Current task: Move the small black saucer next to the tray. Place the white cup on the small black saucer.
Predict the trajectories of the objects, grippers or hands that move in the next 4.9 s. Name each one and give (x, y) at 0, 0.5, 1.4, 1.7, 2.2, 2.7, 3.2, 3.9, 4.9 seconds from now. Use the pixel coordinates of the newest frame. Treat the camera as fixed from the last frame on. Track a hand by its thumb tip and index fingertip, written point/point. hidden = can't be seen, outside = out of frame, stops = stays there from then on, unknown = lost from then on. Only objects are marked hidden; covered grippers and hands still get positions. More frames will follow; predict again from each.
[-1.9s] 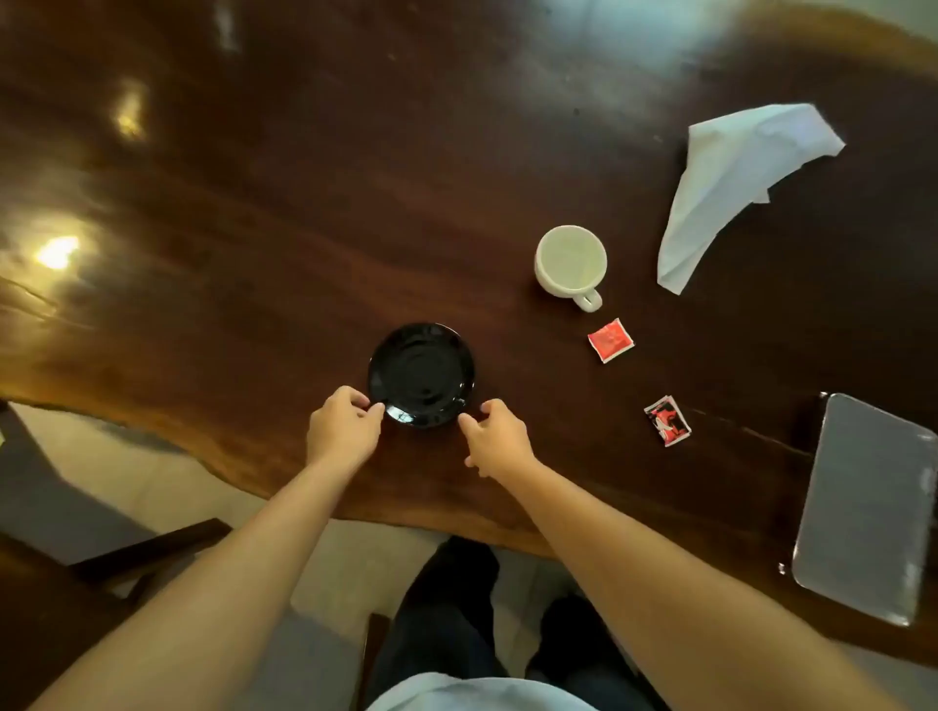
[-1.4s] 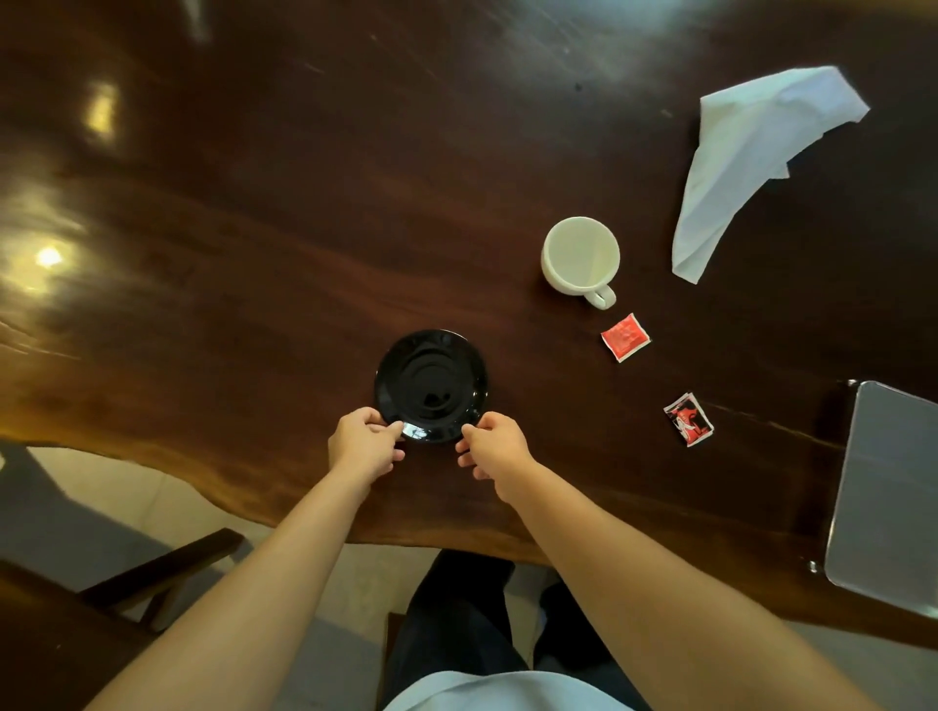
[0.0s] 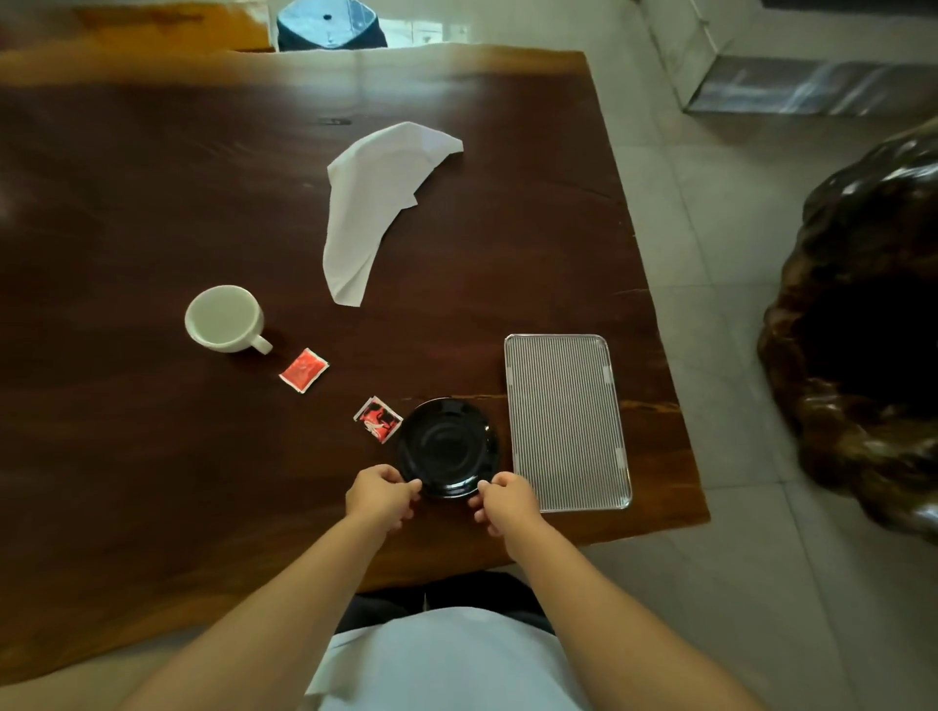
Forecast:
white cup: (226, 320) (226, 320) (226, 320) (226, 320) (226, 320) (226, 320) (225, 318) (289, 354) (454, 410)
left hand: (418, 481)/(409, 484) (427, 477)/(419, 481) (425, 468)/(424, 468) (412, 470)/(413, 464) (323, 470)/(322, 466) (232, 391)/(229, 380) (243, 357)/(195, 321) (308, 387)/(266, 342) (469, 438)/(443, 388)
right hand: (485, 482)/(484, 483) (491, 483)/(489, 485) (493, 467)/(495, 465) (505, 450)/(504, 462) (414, 402)/(414, 404) (306, 344)/(307, 326) (253, 339)/(248, 283) (292, 375)/(305, 336) (452, 427)/(468, 398)

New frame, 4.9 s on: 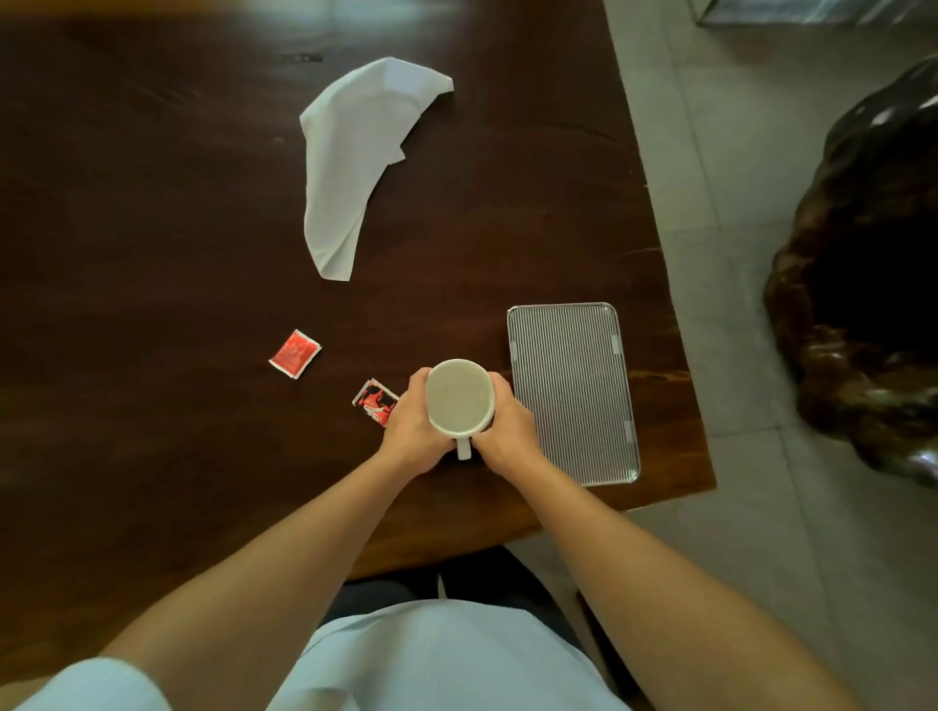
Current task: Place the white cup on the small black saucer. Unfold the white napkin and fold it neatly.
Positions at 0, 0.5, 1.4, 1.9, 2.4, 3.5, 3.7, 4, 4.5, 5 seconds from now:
white napkin: (355, 147) (355, 147) (355, 147) (355, 147) (355, 147) (359, 204) (351, 204) (349, 207) (289, 280) outside
left hand: (476, 427)/(445, 374) (473, 439)/(446, 383) (389, 388)/(391, 379) (334, 364)/(338, 360) (327, 292)/(326, 292) (346, 333)/(341, 329) (346, 334)/(339, 325) (305, 295)/(309, 303) (75, 166)/(62, 169) outside
right hand: (457, 415)/(472, 382) (465, 439)/(482, 390) (475, 355)/(472, 340) (405, 332)/(397, 326) (347, 282)/(353, 276) (365, 353)/(353, 358) (344, 318)/(340, 326) (324, 298)/(327, 277) (214, 184)/(215, 192) outside

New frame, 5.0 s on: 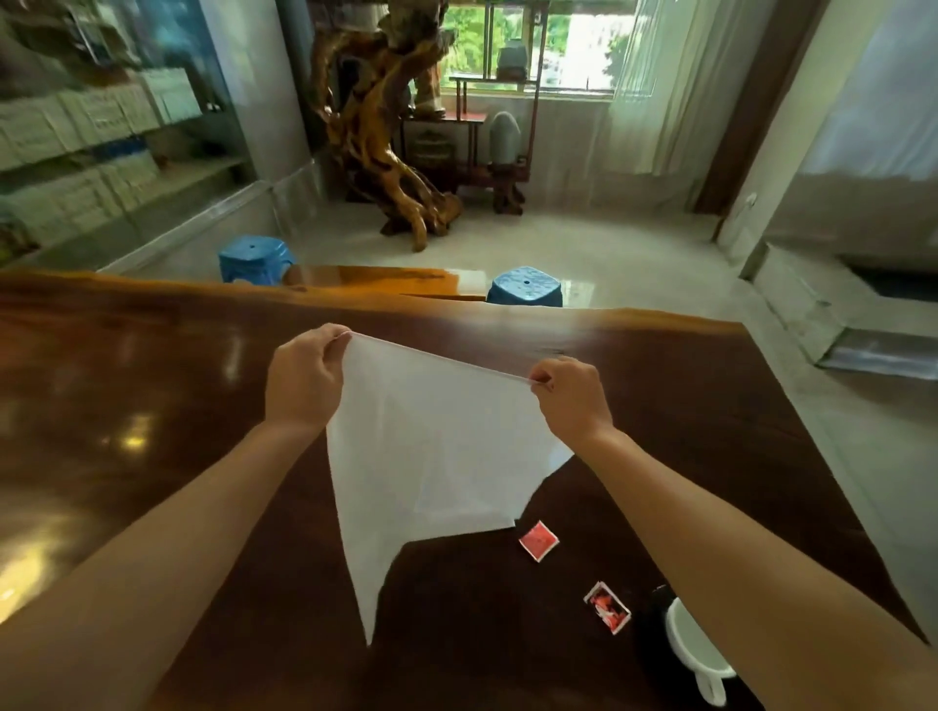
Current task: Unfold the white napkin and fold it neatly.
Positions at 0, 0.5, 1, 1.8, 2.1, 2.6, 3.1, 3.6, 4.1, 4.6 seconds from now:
white napkin: (432, 447) (386, 362) (373, 448) (389, 594) (390, 581) (389, 589) (393, 581) (388, 594) stops
left hand: (347, 334)/(349, 331) (207, 242)/(223, 240) (210, 482)/(236, 472) (261, 560)/(259, 568) (274, 531)/(271, 541) (283, 533)/(280, 540) (266, 625)/(255, 636) (255, 676)/(242, 675) (281, 622)/(267, 624) (402, 544)/(386, 523)
right hand: (541, 379)/(532, 382) (527, 265)/(509, 264) (511, 466)/(498, 470) (509, 528)/(505, 534) (497, 507)/(493, 511) (491, 532)/(498, 526) (511, 613)/(515, 607) (515, 638)/(518, 633) (508, 593)/(512, 587) (396, 540)/(394, 526)

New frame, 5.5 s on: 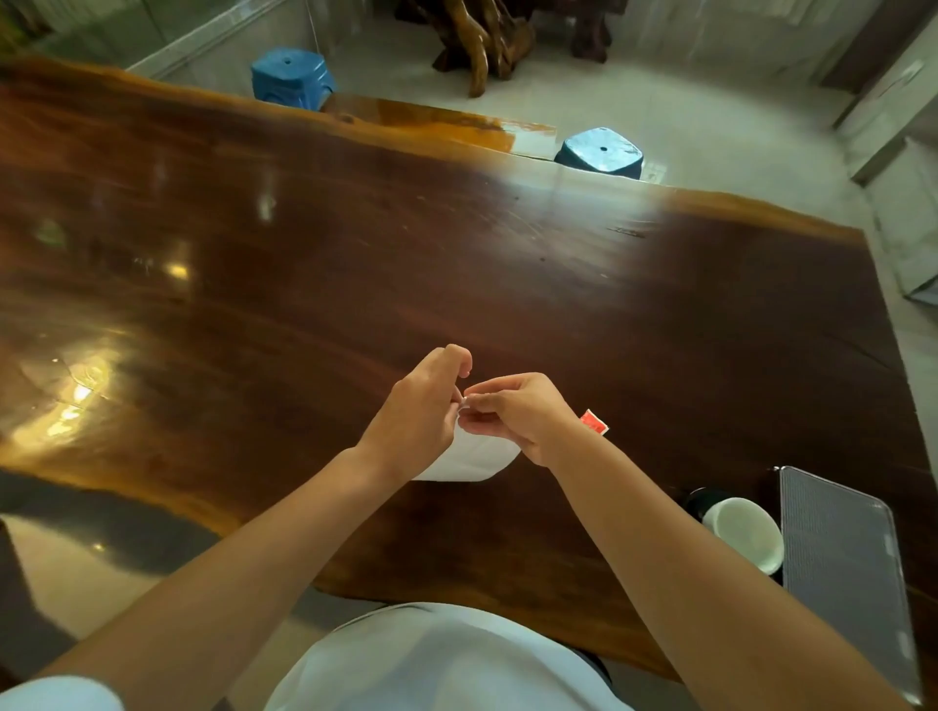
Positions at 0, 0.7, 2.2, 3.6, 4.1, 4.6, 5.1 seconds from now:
white napkin: (469, 453) (470, 418) (450, 405) (471, 344) (452, 423) (451, 414) (458, 405)
left hand: (464, 404)/(467, 372) (392, 424)/(388, 425) (430, 389)/(423, 363) (428, 316)/(433, 307) (394, 454)/(408, 452) (399, 394)/(398, 406) (403, 383)/(397, 378)
right hand: (467, 400)/(463, 397) (533, 377)/(531, 373) (433, 399)/(433, 368) (526, 322)/(515, 327) (512, 454)/(499, 457) (498, 389)/(498, 397) (505, 400)/(521, 390)

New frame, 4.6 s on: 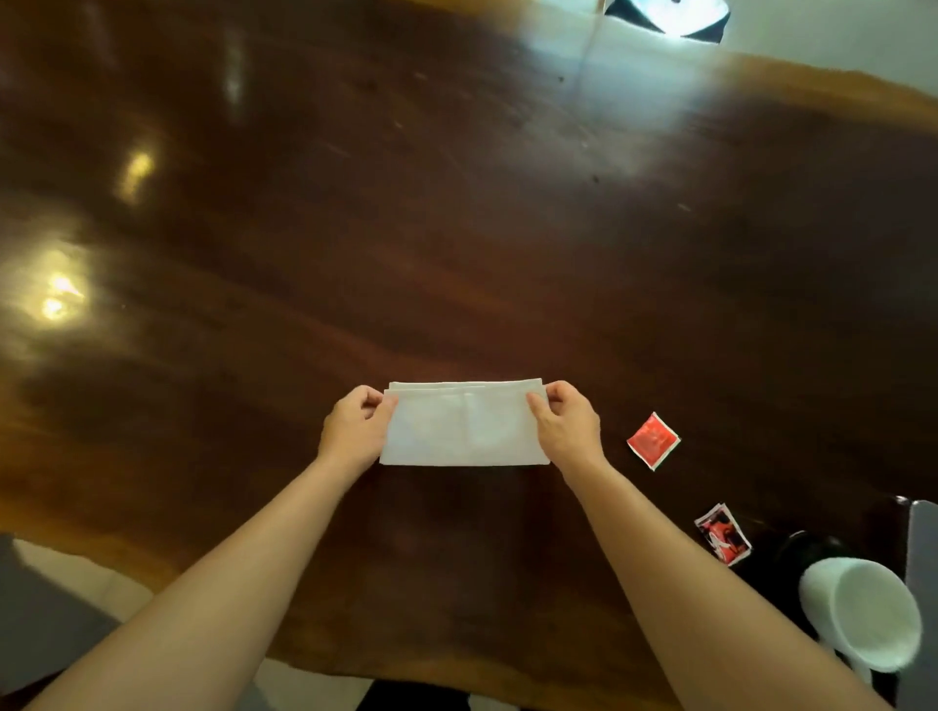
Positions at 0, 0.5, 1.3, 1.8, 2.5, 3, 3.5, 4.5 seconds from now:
white napkin: (466, 424) (476, 412) (485, 416) (476, 418) (471, 416) (473, 433) (534, 544) outside
left hand: (394, 395)/(392, 411) (399, 380)/(390, 372) (456, 428)/(434, 372) (523, 542)/(465, 491) (444, 418)/(440, 398) (449, 391)/(457, 400) (527, 503)/(528, 518) outside
right hand: (532, 389)/(532, 399) (542, 403)/(563, 386) (506, 416)/(537, 375) (472, 397)/(481, 327) (505, 414)/(503, 393) (521, 405)/(528, 404) (587, 544)/(580, 528) outside

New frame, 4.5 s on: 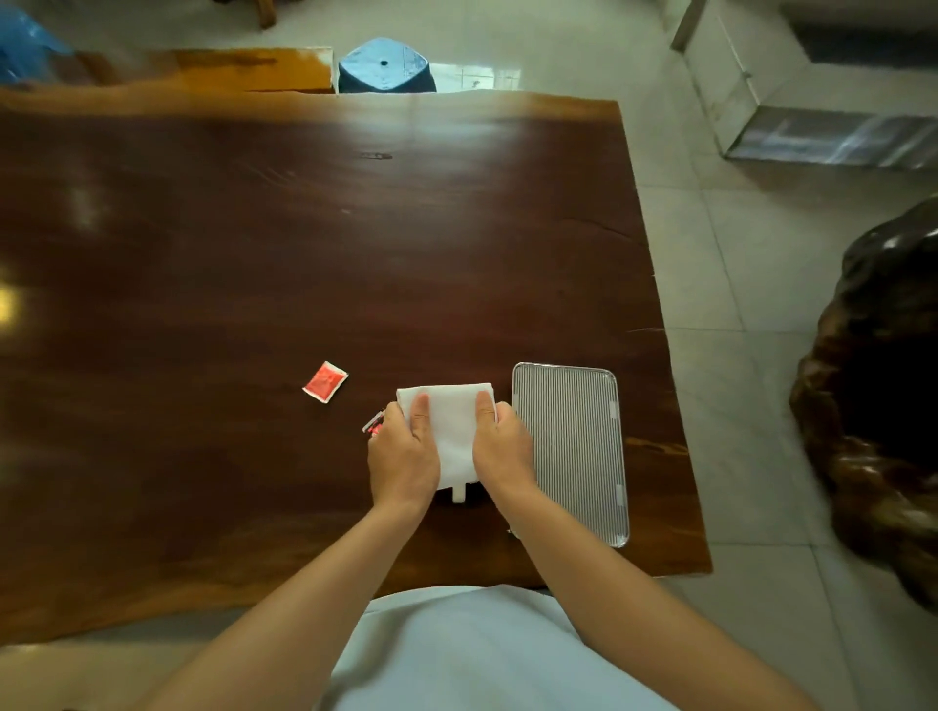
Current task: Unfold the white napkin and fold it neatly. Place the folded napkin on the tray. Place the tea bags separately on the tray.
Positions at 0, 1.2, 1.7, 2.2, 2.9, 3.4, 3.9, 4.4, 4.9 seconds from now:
white napkin: (448, 431) (564, 411) (564, 403) (564, 398) stops
red tea bag packet: (325, 381) (325, 381) (325, 381) (325, 381) (325, 381) (325, 381) (332, 379) (332, 434) (439, 469)
red and black tea bag packet: (377, 425) (377, 425) (377, 425) (377, 425) (377, 425) (384, 432) (384, 439) (365, 437) (453, 456)
left hand: (419, 391)/(418, 411) (543, 423)/(541, 421) (548, 416)/(530, 403) (539, 422)/(534, 421) (388, 422)/(391, 419) (317, 431)/(320, 431) (328, 394)/(318, 367) (315, 434)/(329, 419) (450, 460)/(449, 427)
right hand: (487, 389)/(476, 425) (586, 425)/(580, 416) (590, 421)/(596, 412) (597, 418)/(599, 412) (466, 387)/(462, 387) (378, 419)/(379, 411) (381, 430)/(379, 406) (348, 422)/(348, 415) (437, 444)/(439, 441)

